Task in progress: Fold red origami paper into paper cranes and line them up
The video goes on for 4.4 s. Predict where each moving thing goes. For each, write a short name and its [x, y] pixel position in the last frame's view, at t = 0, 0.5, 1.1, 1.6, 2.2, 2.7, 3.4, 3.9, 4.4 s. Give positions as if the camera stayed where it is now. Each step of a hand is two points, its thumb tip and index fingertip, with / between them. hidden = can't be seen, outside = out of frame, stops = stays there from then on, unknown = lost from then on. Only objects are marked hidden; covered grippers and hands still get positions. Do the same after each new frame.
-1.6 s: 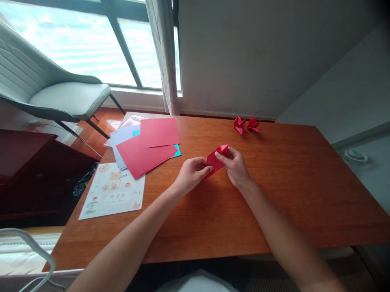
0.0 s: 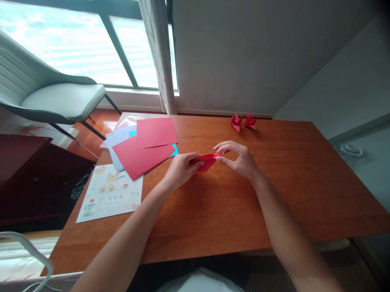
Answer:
left hand: [201, 162]/[195, 169] [201, 164]/[193, 170] [201, 164]/[199, 164] [201, 155]/[196, 151] [205, 155]/[203, 161] [203, 162]/[203, 166] [200, 176]/[203, 174] [199, 174]/[202, 172] [200, 172]/[202, 172]
right hand: [218, 158]/[217, 156] [218, 160]/[218, 161] [213, 158]/[215, 161] [209, 164]/[210, 167] [207, 160]/[207, 161] [208, 161]/[209, 162] [210, 169]/[206, 171] [209, 172]/[204, 174] [208, 172]/[204, 173]

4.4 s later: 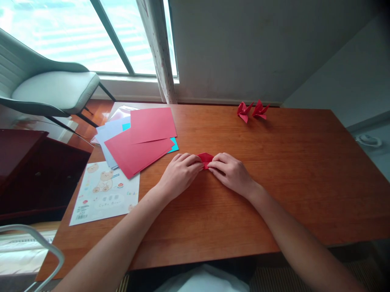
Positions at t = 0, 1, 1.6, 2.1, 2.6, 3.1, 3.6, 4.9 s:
partly folded red origami paper: [205, 161] [203, 163] [206, 168] stops
left hand: [202, 169]/[204, 168] [185, 160]/[189, 158] [197, 171]/[205, 168] [199, 173]/[205, 170] [199, 173]/[203, 172] [198, 172]/[201, 174] [198, 172]/[202, 172] [197, 173]/[204, 173]
right hand: [211, 169]/[207, 170] [213, 159]/[212, 161] [211, 163]/[211, 166] [213, 162]/[211, 164] [216, 162]/[212, 162] [214, 163]/[206, 161] [215, 163]/[207, 161] [209, 179]/[204, 171]

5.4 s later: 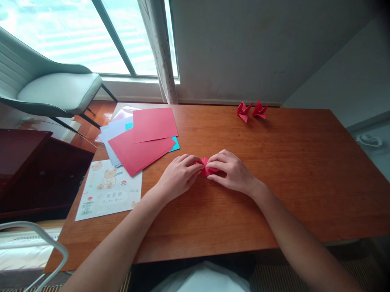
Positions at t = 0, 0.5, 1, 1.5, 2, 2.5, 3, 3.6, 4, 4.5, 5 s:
left hand: [199, 171]/[204, 171] [201, 174]/[204, 174] [201, 173]/[204, 173] [200, 172]/[203, 174] [201, 169]/[202, 172] [200, 169]/[202, 171] [201, 170]/[202, 172] [194, 170]/[204, 169] [200, 168]/[204, 170] [201, 167]/[202, 165] [199, 160]/[204, 160]
right hand: [209, 176]/[207, 172] [210, 175]/[207, 176] [212, 172]/[209, 175] [212, 172]/[211, 175] [208, 170]/[210, 173] [209, 170]/[210, 173] [208, 169]/[210, 172] [213, 170]/[211, 172] [209, 170]/[212, 172] [210, 161]/[209, 161] [209, 161]/[208, 162]

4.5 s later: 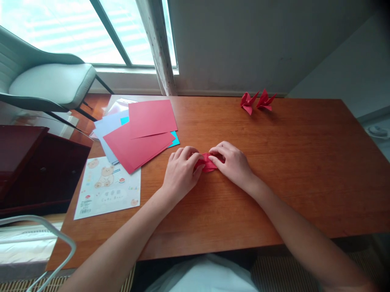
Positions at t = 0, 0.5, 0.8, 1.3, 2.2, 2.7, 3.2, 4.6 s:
left hand: [202, 163]/[203, 161] [200, 155]/[205, 156] [201, 156]/[205, 155] [200, 156]/[204, 158] [201, 161]/[202, 159] [200, 157]/[203, 157] [201, 158]/[203, 158] [200, 162]/[205, 162]

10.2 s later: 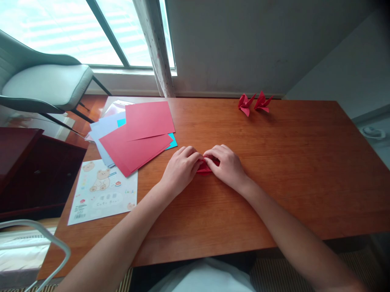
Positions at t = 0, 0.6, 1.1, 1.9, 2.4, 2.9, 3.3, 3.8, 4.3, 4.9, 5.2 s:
left hand: [202, 160]/[203, 162] [202, 160]/[202, 163] [202, 160]/[202, 162] [195, 159]/[197, 160] [191, 157]/[197, 155] [201, 168]/[201, 169] [199, 168]/[201, 162] [202, 166]/[201, 156] [199, 163]/[200, 164] [198, 174]/[199, 173] [194, 174]/[198, 171]
right hand: [207, 159]/[205, 161] [207, 158]/[208, 157] [212, 158]/[207, 159] [206, 159]/[207, 161] [207, 160]/[204, 157] [208, 161]/[205, 161] [207, 163]/[205, 163] [209, 162]/[206, 162] [207, 166]/[201, 168] [207, 174]/[201, 175] [207, 172]/[205, 175]

